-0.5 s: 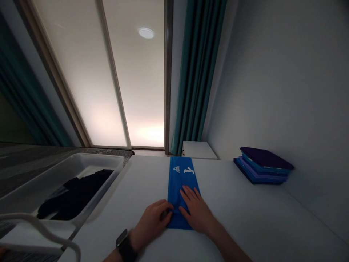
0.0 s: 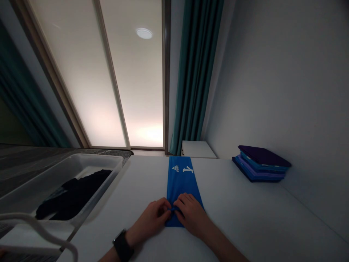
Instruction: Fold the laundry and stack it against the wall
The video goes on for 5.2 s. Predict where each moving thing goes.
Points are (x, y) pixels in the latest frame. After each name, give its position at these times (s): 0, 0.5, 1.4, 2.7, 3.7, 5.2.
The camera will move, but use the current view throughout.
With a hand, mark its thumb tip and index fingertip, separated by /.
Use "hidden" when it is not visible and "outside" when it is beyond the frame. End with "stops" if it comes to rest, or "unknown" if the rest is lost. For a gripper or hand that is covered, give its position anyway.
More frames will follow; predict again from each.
left hand: (171, 212)/(171, 213) (166, 210)/(169, 209) (168, 214)/(169, 212) (167, 223)/(172, 216) (173, 215)/(174, 215) (169, 214)/(173, 214)
right hand: (177, 212)/(174, 209) (176, 209)/(174, 209) (172, 213)/(172, 216) (199, 217)/(193, 217) (190, 212)/(187, 212) (185, 222)/(183, 210)

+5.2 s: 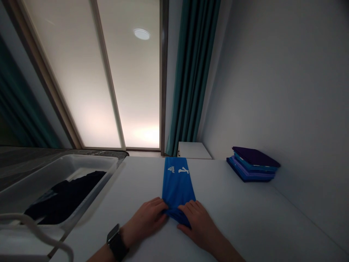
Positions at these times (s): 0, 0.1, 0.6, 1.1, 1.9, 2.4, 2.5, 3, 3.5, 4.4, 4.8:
blue sports shirt with white logos: (178, 188) (178, 188) (178, 191) (178, 201) (178, 190) (175, 185) (176, 185) (176, 196) stops
left hand: (164, 215)/(168, 215) (164, 213)/(168, 213) (162, 225)/(168, 224) (159, 254)/(169, 252) (168, 184)/(169, 184) (166, 180)/(167, 179) (166, 181)/(167, 180) (166, 191)/(166, 193) (163, 190)/(164, 192) (172, 203)/(178, 190) (172, 202)/(178, 190)
right hand: (180, 223)/(179, 211) (178, 224)/(176, 207) (185, 219)/(181, 222) (190, 243)/(183, 246) (180, 187)/(180, 190) (178, 179)/(178, 178) (179, 181)/(177, 179) (180, 191)/(178, 190) (179, 189)/(178, 188) (189, 180)/(186, 181) (201, 191)/(196, 191)

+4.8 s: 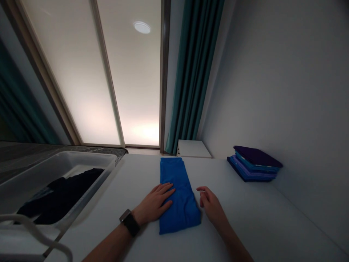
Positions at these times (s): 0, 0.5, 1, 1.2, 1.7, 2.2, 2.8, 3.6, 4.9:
left hand: (172, 202)/(178, 189) (172, 202)/(177, 189) (172, 202)/(177, 190) (172, 202)/(177, 189) (172, 202)/(177, 189) (187, 216)/(188, 195) (184, 220)/(187, 196) (165, 183)/(161, 189) (164, 186)/(163, 188)
right hand: (201, 191)/(196, 191) (196, 212)/(192, 202) (196, 215)/(191, 203) (197, 212)/(192, 204) (203, 212)/(196, 205) (201, 214)/(193, 201) (185, 202)/(180, 190) (184, 181)/(184, 185) (180, 185)/(176, 181)

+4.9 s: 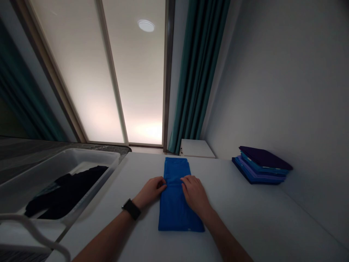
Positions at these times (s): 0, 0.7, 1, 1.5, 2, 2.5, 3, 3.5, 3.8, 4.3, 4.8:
left hand: (167, 186)/(166, 187) (166, 185)/(166, 187) (167, 184)/(166, 186) (167, 182)/(166, 184) (166, 181)/(166, 183) (179, 203)/(180, 187) (182, 214)/(179, 191) (185, 226)/(180, 190) (184, 225)/(180, 191) (169, 212)/(174, 189) (165, 198)/(170, 182)
right hand: (183, 185)/(179, 181) (183, 185)/(183, 181) (186, 185)/(188, 187) (188, 180)/(188, 184) (189, 180)/(187, 183) (180, 193)/(179, 183) (178, 195)/(180, 182) (180, 199)/(182, 185) (181, 209)/(182, 191) (187, 214)/(184, 193) (193, 200)/(187, 189)

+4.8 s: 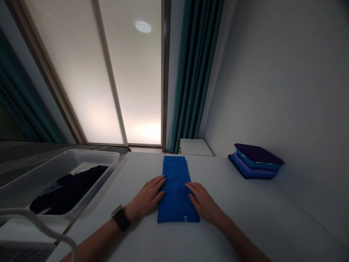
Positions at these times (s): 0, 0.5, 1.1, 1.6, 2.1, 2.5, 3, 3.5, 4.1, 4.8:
left hand: (164, 194)/(167, 179) (162, 174)/(165, 171) (168, 159)/(166, 160) (167, 160)/(167, 161) (166, 158)/(166, 159) (165, 159)/(166, 160) (161, 166)/(161, 170) (160, 179)/(161, 181) (158, 189)/(158, 188) (159, 190)/(158, 189)
right hand: (189, 194)/(184, 185) (182, 180)/(180, 175) (184, 178)/(183, 179) (184, 177)/(184, 180) (184, 177)/(184, 180) (185, 177)/(182, 177) (191, 175)/(187, 177) (184, 179)/(183, 176) (169, 181)/(160, 177) (176, 182)/(171, 179)

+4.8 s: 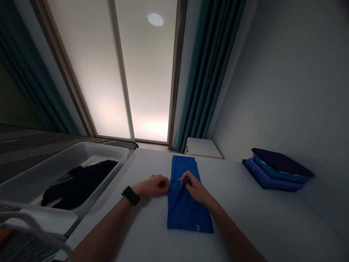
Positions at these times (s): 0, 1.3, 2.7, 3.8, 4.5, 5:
left hand: (169, 192)/(168, 190) (175, 182)/(171, 189) (177, 188)/(174, 191) (177, 188)/(176, 184) (175, 183)/(174, 184) (173, 181)/(174, 182)
right hand: (187, 185)/(183, 182) (179, 183)/(176, 174) (192, 191)/(191, 187) (194, 190)/(192, 189) (198, 183)/(197, 185) (199, 183)/(196, 183)

